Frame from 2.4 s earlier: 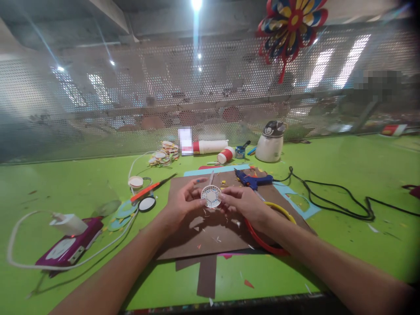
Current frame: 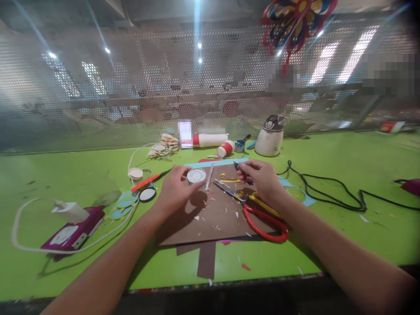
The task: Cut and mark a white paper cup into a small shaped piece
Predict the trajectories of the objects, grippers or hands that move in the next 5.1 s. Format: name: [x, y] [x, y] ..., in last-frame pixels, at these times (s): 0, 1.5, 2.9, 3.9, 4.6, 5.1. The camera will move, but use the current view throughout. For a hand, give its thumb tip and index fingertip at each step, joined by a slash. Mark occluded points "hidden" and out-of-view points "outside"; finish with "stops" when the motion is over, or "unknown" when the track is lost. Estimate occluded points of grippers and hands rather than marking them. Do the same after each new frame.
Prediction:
white paper cup base with red band: [196, 176] [208, 194] [218, 210] stops
translucent white pen: [209, 179] hidden [260, 184] [238, 204] [239, 203] [270, 171]
orange-handled knife: [149, 181] [149, 181] [149, 181] hidden [154, 169] [200, 176]
left hand: [202, 182]/[195, 174] [214, 203]/[210, 194] [210, 208]/[224, 191] unknown
right hand: [237, 163]/[238, 170] [242, 154]/[242, 153] [238, 176]/[231, 181] [224, 212]/[222, 196] [226, 204]/[221, 193] [252, 159]/[246, 167]

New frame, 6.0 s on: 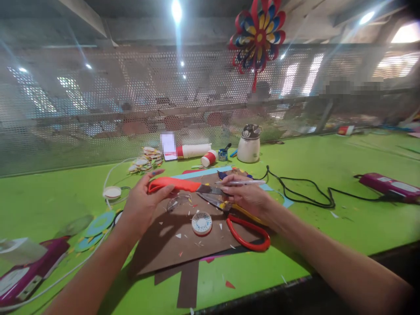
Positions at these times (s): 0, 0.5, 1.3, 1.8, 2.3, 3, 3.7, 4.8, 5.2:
white paper cup base with red band: [201, 223] [201, 223] [201, 223] [201, 223] [202, 222] [200, 222] [199, 221] [201, 209] [199, 210]
translucent white pen: [244, 183] [261, 170] [250, 179] [242, 186] [216, 223] [217, 218] [212, 225] [213, 215] [211, 215]
orange-handled knife: [185, 186] [135, 176] [128, 205] [139, 195] stops
clear plastic protractor: [179, 201] [179, 201] [179, 201] [178, 203] [174, 205] [184, 220] [179, 221] [177, 229] [184, 226]
left hand: [175, 185]/[166, 173] [131, 176]/[117, 181] [165, 193]/[163, 192] [177, 202]/[170, 200] [174, 196]/[176, 191] [184, 216]/[190, 199] [180, 208]/[185, 196] [183, 207]/[186, 213] [192, 210]/[191, 215]
right hand: [222, 190]/[225, 186] [241, 164]/[239, 163] [231, 176]/[230, 175] [225, 184]/[223, 186] [204, 233]/[193, 211] [204, 234]/[199, 210] [201, 232]/[197, 214] [214, 214]/[199, 208] [211, 215]/[195, 207]

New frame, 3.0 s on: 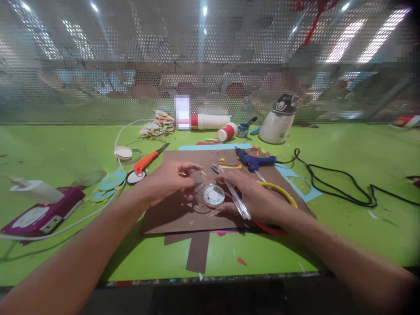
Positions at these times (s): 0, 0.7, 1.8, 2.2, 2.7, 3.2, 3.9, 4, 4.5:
white paper cup base with red band: [213, 196] [214, 195] [217, 182] [217, 183] [220, 175] [222, 175] [222, 170] [223, 170] [217, 173]
translucent white pen: [234, 195] [227, 201] [231, 191] [232, 191] [252, 194] [259, 199] [272, 190] [270, 188] [256, 199]
clear plastic protractor: [199, 192] [193, 192] [187, 200] [198, 198] [210, 152] [221, 143] [239, 187] [239, 187] [232, 179]
left hand: [198, 187]/[205, 170] [195, 178]/[200, 166] [198, 178]/[200, 184] [208, 182]/[206, 188] [202, 177]/[209, 175] [207, 194]/[214, 168] [219, 181]/[216, 185] [214, 173]/[216, 179] [210, 174]/[210, 170]
right hand: [217, 208]/[214, 183] [215, 205]/[212, 187] [232, 191]/[217, 181] [229, 191]/[214, 179] [232, 182]/[230, 177] [240, 184]/[233, 176] [239, 175]/[234, 172] [237, 173]/[232, 172] [233, 179]/[228, 179]

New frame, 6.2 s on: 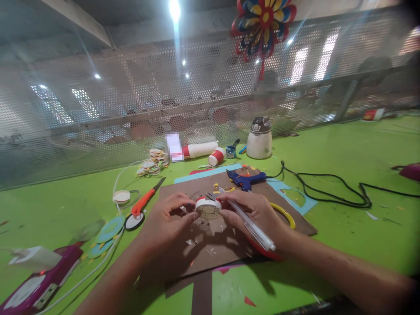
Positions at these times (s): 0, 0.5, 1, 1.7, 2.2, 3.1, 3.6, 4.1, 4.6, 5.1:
translucent white pen: [249, 224] [250, 220] [251, 212] stops

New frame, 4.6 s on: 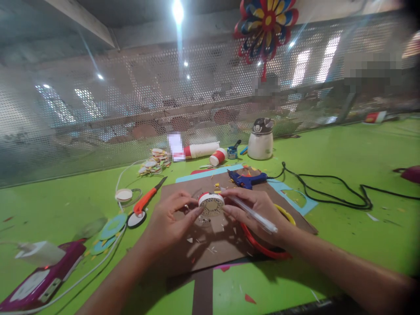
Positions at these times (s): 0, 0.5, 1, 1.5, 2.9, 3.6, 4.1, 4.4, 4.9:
translucent white pen: [252, 214] [252, 212] [255, 204] [248, 209] [254, 210] [251, 208] stops
right hand: [225, 207]/[219, 199] [224, 208]/[219, 200] [226, 205]/[222, 199] [221, 212]/[218, 206] stops

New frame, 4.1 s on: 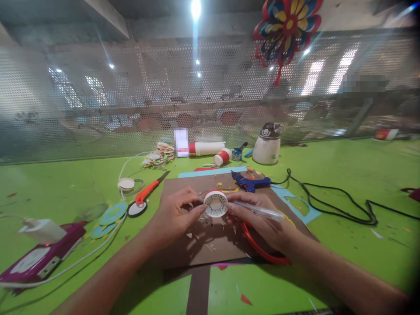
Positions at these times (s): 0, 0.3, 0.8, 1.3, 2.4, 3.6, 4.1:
translucent white pen: [256, 209] [256, 209] [255, 209] [257, 207] [253, 219] [253, 211] [253, 212]

